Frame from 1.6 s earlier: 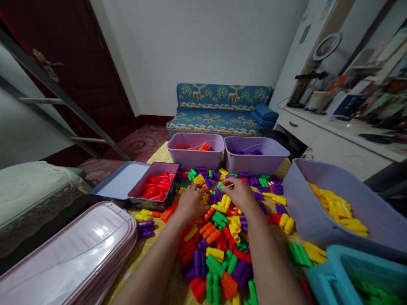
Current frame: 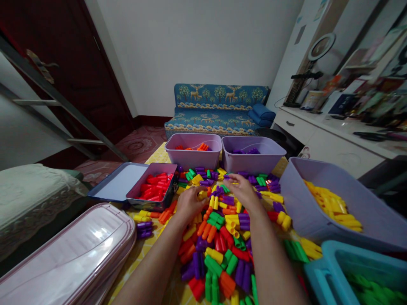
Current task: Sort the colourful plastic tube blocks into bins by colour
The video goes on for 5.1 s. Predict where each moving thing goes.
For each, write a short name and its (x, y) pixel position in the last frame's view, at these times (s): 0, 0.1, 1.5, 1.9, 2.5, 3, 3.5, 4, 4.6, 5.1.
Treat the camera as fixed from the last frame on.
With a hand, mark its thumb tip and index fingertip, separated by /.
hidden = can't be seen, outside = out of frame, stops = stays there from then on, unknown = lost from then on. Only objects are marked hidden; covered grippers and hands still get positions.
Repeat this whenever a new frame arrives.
purple tube block: (219, 191) (220, 191) (223, 178) (245, 150) hidden hidden hidden hidden hidden hidden
yellow tube block: hidden hidden hidden hidden hidden hidden (209, 192) (208, 189) (210, 189) (309, 179)
left hand: (207, 198)/(206, 189) (206, 195)/(204, 187) (207, 193)/(211, 184) (208, 194)/(210, 184) (206, 196)/(211, 185) (202, 190)/(209, 185) (212, 195)/(212, 188) (204, 192)/(209, 187) stops
right hand: (224, 180)/(227, 176) (214, 198)/(219, 183) (221, 180)/(219, 174) (243, 151)/(249, 146) (213, 200)/(217, 188) (209, 199)/(209, 187) (212, 187)/(214, 188) (210, 192)/(210, 190) (210, 192)/(208, 192) (300, 179)/(292, 179)

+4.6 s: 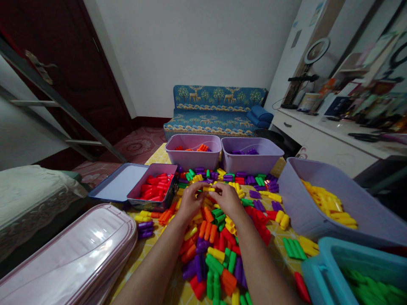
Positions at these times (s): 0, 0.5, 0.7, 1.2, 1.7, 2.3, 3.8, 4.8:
yellow tube block: (210, 189) (305, 178) hidden hidden hidden hidden hidden hidden
purple tube block: hidden hidden hidden hidden (209, 189) (207, 190) (241, 154) hidden
left hand: (206, 192)/(211, 187) (207, 191)/(209, 188) (207, 191)/(209, 189) (204, 192)/(197, 192) (215, 196)/(212, 184) (207, 194)/(211, 188) (209, 193)/(211, 195) (214, 203)/(215, 190)
right hand: (210, 192)/(208, 192) (298, 179)/(290, 178) (324, 190)/(310, 175) (228, 191)/(235, 194) unknown

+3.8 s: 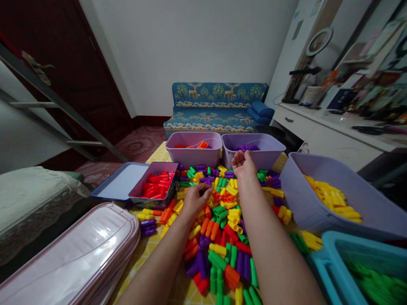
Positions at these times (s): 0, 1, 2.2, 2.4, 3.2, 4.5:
orange tube block: hidden (216, 193) (212, 186) (204, 180) hidden hidden
orange tube block: hidden (224, 194) (227, 184) (227, 185) (226, 190) hidden
left hand: (211, 190)/(212, 191) (216, 200)/(217, 187) (209, 183)/(212, 185) (203, 181)/(205, 180) (195, 148)/(195, 150) (214, 199)/(211, 177)
right hand: (245, 146)/(239, 150) (218, 203)/(213, 185) (220, 188)/(225, 175) (222, 189)/(226, 176) (221, 191)/(222, 184) (228, 186)/(224, 185)

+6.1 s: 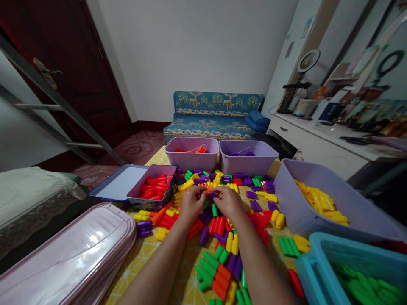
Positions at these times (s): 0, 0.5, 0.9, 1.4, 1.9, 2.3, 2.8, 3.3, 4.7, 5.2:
purple tube block: (213, 196) (214, 183) (238, 151) hidden hidden hidden hidden hidden hidden hidden
yellow tube block: hidden hidden hidden hidden (217, 193) (223, 185) (296, 177) (317, 185) hidden hidden
left hand: (205, 191)/(207, 189) (211, 191)/(213, 183) (209, 185)/(210, 180) (213, 189)/(211, 179) (213, 187)/(213, 176) (214, 187)/(215, 179) (217, 195)/(215, 187) (202, 180)/(200, 171) (203, 187)/(203, 180) (208, 184)/(202, 182)
right hand: (216, 197)/(212, 191) (216, 186)/(215, 181) (235, 149)/(240, 153) (233, 183)/(234, 177) (223, 192)/(219, 189) (226, 184)/(226, 182) (305, 185)/(298, 174) (320, 197)/(323, 186) (222, 193)/(225, 184) (223, 192)/(225, 183)

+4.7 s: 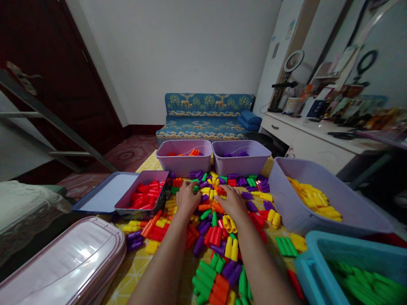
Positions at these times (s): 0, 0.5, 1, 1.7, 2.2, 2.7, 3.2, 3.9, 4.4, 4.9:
green tube block: (196, 189) (197, 189) (198, 190) (213, 187) (266, 178) (373, 205) hidden hidden hidden hidden
orange tube block: hidden hidden hidden hidden hidden hidden hidden (217, 186) (209, 184) (185, 148)
left hand: (198, 191)/(198, 183) (202, 187)/(197, 186) (201, 195)/(197, 184) (208, 187)/(210, 184) (207, 186)/(208, 187) (207, 186)/(208, 187) (206, 187)/(209, 188) (206, 184)/(206, 180) (209, 189)/(207, 181) (189, 148)/(184, 143)
right hand: (217, 195)/(219, 186) (218, 195)/(220, 186) (219, 193)/(219, 187) (218, 194)/(214, 187) (260, 176)/(263, 178) (362, 200)/(364, 175) (263, 175)/(257, 169) (217, 192)/(218, 182) (216, 189)/(216, 186) (215, 190)/(214, 188)

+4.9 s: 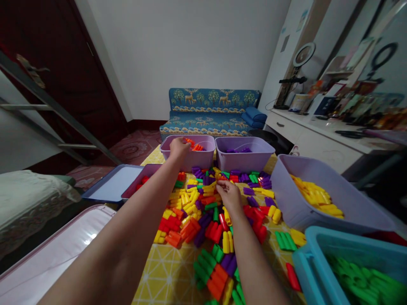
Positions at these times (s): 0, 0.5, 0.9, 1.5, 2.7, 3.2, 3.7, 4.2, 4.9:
left hand: (193, 143)/(188, 138) (207, 186)/(204, 173) (207, 189)/(207, 175) (205, 185)/(205, 175) (205, 185)/(207, 182) stops
right hand: (217, 185)/(216, 183) (221, 188)/(225, 178) (219, 196)/(216, 178) (217, 188)/(217, 175) (229, 146)/(237, 150) (244, 185)/(247, 180) (223, 275)/(233, 240) (216, 193)/(224, 179) (249, 201)/(257, 190)

